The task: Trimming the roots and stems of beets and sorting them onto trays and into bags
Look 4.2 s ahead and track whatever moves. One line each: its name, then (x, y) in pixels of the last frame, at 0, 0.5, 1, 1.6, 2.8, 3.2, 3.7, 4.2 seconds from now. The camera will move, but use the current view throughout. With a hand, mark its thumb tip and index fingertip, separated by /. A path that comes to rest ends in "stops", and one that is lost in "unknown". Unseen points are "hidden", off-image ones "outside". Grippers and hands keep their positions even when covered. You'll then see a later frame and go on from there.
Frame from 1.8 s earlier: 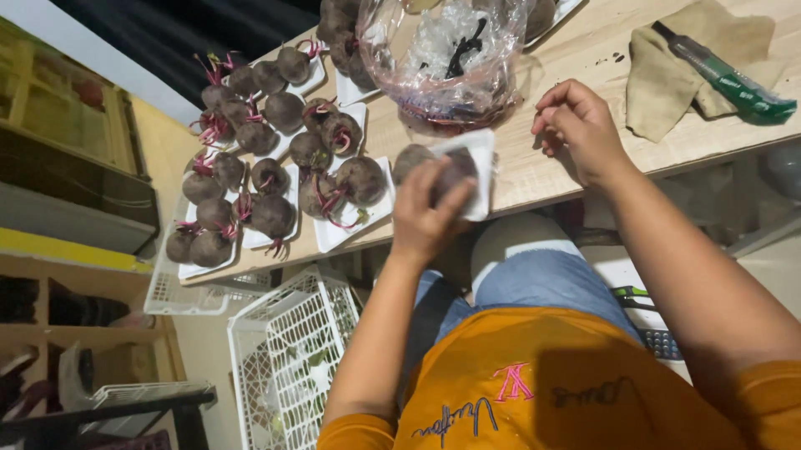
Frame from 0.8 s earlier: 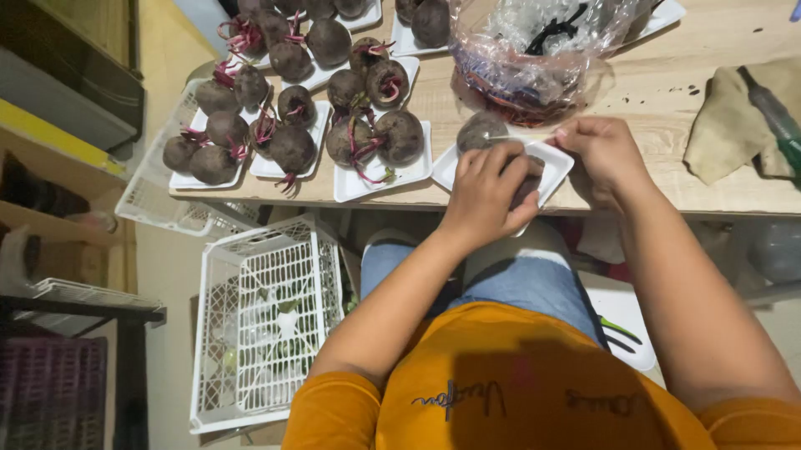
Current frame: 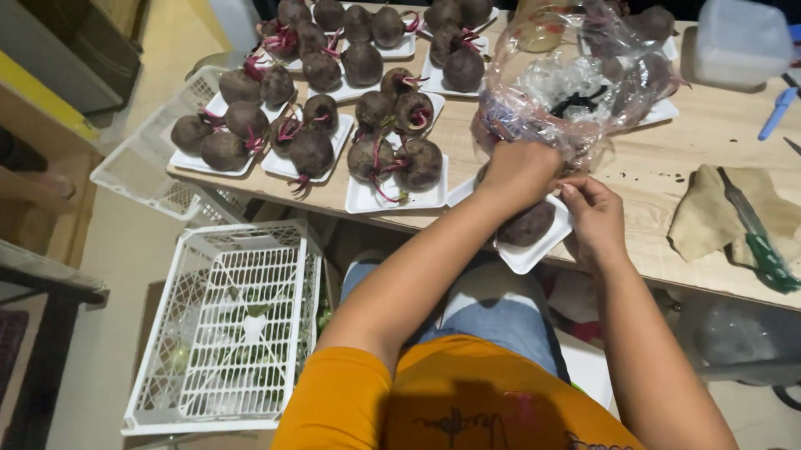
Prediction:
white foam tray: (513, 219) (520, 218) (522, 211) (538, 215) (525, 233) (511, 228) stops
brown beet with long pink stems: (504, 177) (509, 177) (504, 179) (511, 191) (500, 231) (485, 221) (486, 234) (486, 234)
dark purple beet with short stem: (527, 221) (527, 217) (541, 214) (566, 225) (563, 208) (554, 208) (542, 207) (542, 207)
piece of clear cling film: (532, 206) (496, 201) (489, 205) (490, 212) (475, 261) (452, 255) (475, 277) (492, 288)
left hand: (555, 182)/(547, 175) (504, 134)/(501, 135) (473, 162)/(473, 159) (487, 179)/(485, 179) (468, 250)/(454, 266) (440, 242)/(439, 259) (480, 280)/(472, 293) (497, 291)/(492, 301)
right hand: (557, 187)/(552, 180) (572, 188)/(563, 186) (582, 184)/(577, 177) (593, 178)/(587, 173) (585, 200)/(581, 183) (577, 203)/(575, 188) (577, 221)/(580, 200) (507, 288)/(511, 278)

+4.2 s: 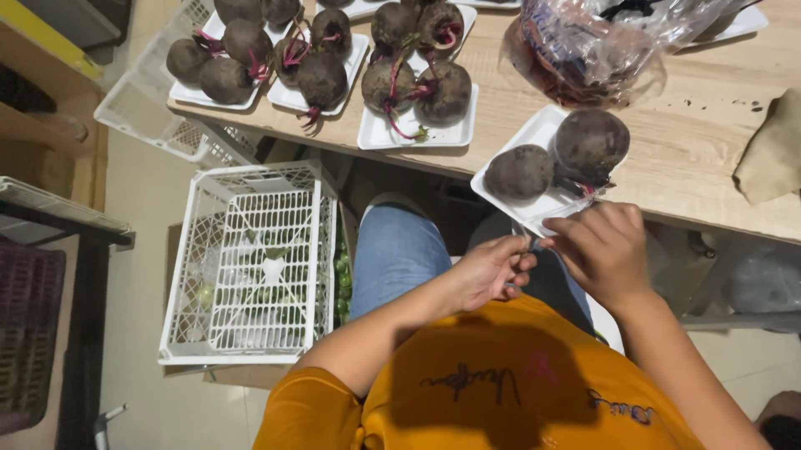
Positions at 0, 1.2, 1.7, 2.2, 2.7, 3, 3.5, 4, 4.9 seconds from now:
white foam tray: (546, 172) (542, 167) (549, 166) (547, 167) (553, 160) (555, 161) (566, 177) stops
brown beet with long pink stems: (519, 174) (513, 152) (516, 152) (519, 147) (532, 137) (544, 129) (550, 135) (550, 135) (562, 127)
dark purple beet with short stem: (591, 143) (589, 146) (595, 142) (585, 152) (592, 144) (598, 149) (613, 150) stops
piece of clear cling film: (526, 235) (563, 222) (623, 188) outside outside outside hidden hidden hidden
beige cloth: (771, 148) (771, 148) (771, 148) (771, 148) (771, 148) (771, 148) (771, 148) (771, 148) outside
left hand: (530, 238)/(524, 248) (496, 190)/(499, 209) (495, 189)/(493, 207) (489, 175)/(491, 193) (518, 205)/(489, 181) (513, 196)/(488, 182) (532, 201)/(504, 184) (537, 186)/(537, 147) (546, 136)/(583, 114)
right hand: (544, 235)/(549, 224) (570, 238)/(575, 250) (647, 205)/(658, 177) outside outside outside outside outside outside

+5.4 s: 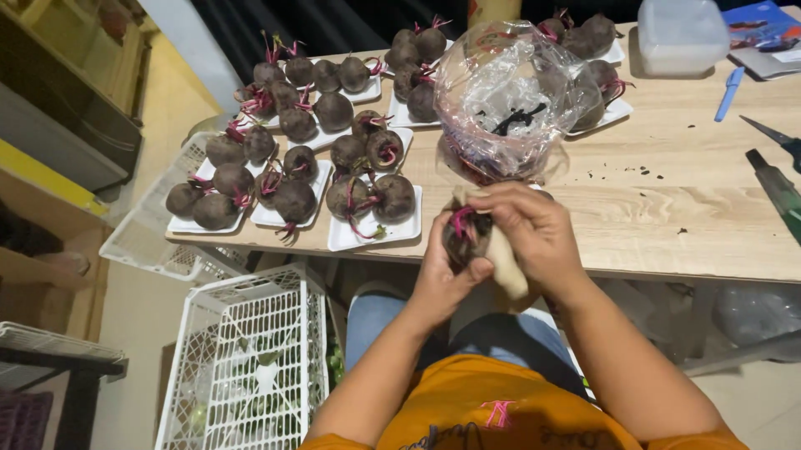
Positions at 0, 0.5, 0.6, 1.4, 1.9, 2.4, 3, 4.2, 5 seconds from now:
brown beet with long pink stems: (467, 238) (453, 178) (474, 144) (491, 78) (503, 75) (503, 72) (496, 71) (491, 82) (498, 79)
beige cloth: (503, 256) (495, 189) (508, 177) (527, 55) (539, 56) (543, 55) (540, 56) (533, 60) (521, 80)
left hand: (490, 267)/(469, 217) (472, 195)/(451, 152) (494, 179)/(469, 124) (506, 89)/(477, 49) (517, 87)/(492, 49) (516, 87)/(492, 54) (526, 75)/(484, 63) (486, 94)/(467, 76) (475, 89)/(481, 58)
right hand: (492, 206)/(472, 204) (475, 166)/(464, 136) (492, 97)/(486, 97) (509, 29)/(504, 15) (520, 23)/(517, 13) (528, 13)/(523, 7) (549, 1)/outside outside outside

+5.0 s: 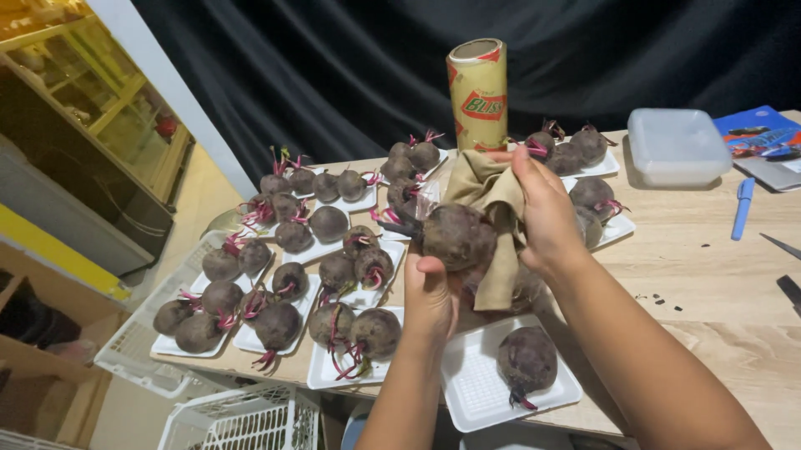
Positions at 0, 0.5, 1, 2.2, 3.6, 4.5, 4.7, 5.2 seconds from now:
brown beet with long pink stems: (458, 235) (468, 240) (445, 238) (428, 250) (437, 287) (456, 206) (452, 203) (430, 234)
green-handled utility knife: (791, 292) (791, 292) (791, 292) hidden outside (525, 163) (518, 168) hidden
beige cloth: (493, 219) (492, 241) (463, 261) (457, 257) (630, 303) stops
left hand: (426, 257)/(446, 206) (439, 243)/(449, 220) (429, 237)/(445, 225) (453, 259)/(417, 235) (397, 283)/(436, 264) (468, 207)/(446, 177) (461, 192)/(455, 183) (434, 232)/(427, 221)
right hand: (515, 143)/(487, 154) (470, 178)/(466, 199) (434, 231)/(429, 210) (430, 225)/(414, 217) outside (532, 157)/(522, 144) (528, 166)/(509, 175) outside

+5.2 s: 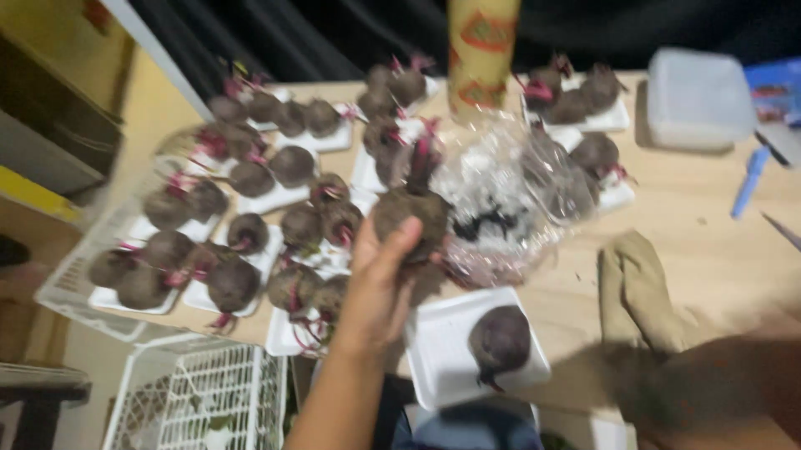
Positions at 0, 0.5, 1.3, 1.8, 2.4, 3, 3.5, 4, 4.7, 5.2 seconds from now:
brown beet with long pink stems: (411, 222) (423, 218) (429, 213) (429, 215) (427, 220) (434, 224) (439, 227) (438, 217) (438, 204) (447, 215)
green-handled utility knife: hidden hidden (520, 207) (513, 203) (507, 205) (508, 205) (514, 201) (552, 184) (576, 195) (544, 200)
left hand: (416, 224)/(408, 201) (400, 221)/(418, 207) (469, 227)/(405, 174) (461, 230)/(402, 181) (462, 232)/(402, 189) (469, 238)/(412, 193) (471, 244)/(412, 189) (459, 222)/(424, 187) (471, 219)/(419, 174) (478, 225)/(429, 175)
right hand: outside (580, 357)/(558, 359) (488, 206)/(482, 207) (478, 202)/(468, 190) (470, 205)/(461, 181) (470, 201)/(468, 200) (471, 200)/(471, 191) (513, 183)/(517, 187) (510, 197)/(527, 178) (495, 197)/(504, 197)

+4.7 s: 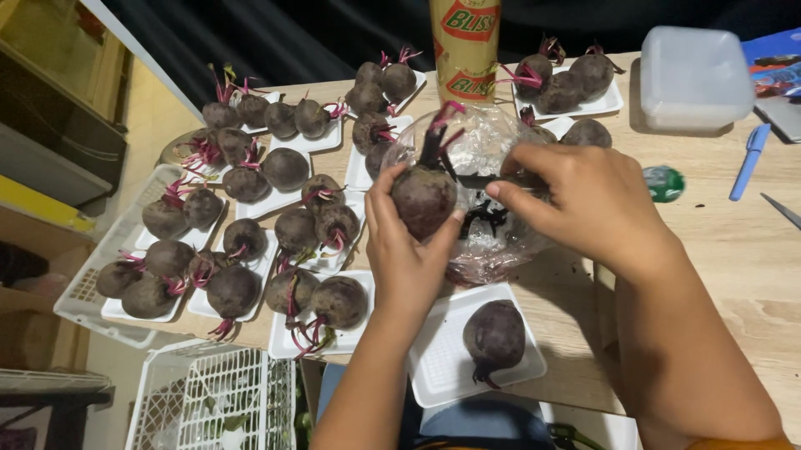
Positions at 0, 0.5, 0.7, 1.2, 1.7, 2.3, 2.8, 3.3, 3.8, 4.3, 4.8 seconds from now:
brown beet with long pink stems: (423, 200) (432, 211) (430, 211) (430, 210) (434, 215) (432, 211) (430, 211) (424, 212) (421, 209) (415, 209) (406, 211)
green-handled utility knife: (563, 184) (529, 190) (524, 191) (519, 189) (514, 192) (514, 194) (512, 193) (529, 192) (539, 178) (510, 190) (498, 192)
left hand: (457, 213)/(402, 171) (462, 220)/(412, 171) (463, 223)/(410, 171) (464, 226)/(406, 175) (467, 236)/(410, 177) (461, 222)/(410, 168) (455, 228)/(409, 168) (460, 224)/(402, 173) (457, 227)/(397, 175) (453, 227)/(390, 178) (440, 227)/(383, 185)
right hand: (495, 189)/(514, 168) (479, 190)/(490, 189) (474, 190)/(483, 192) (470, 186)/(473, 180) (467, 189)/(466, 186) (474, 192)/(474, 188) (466, 188)/(467, 183) (470, 190)/(478, 180) (501, 178)/(506, 187) (470, 190)/(475, 197) (463, 196)/(468, 196)

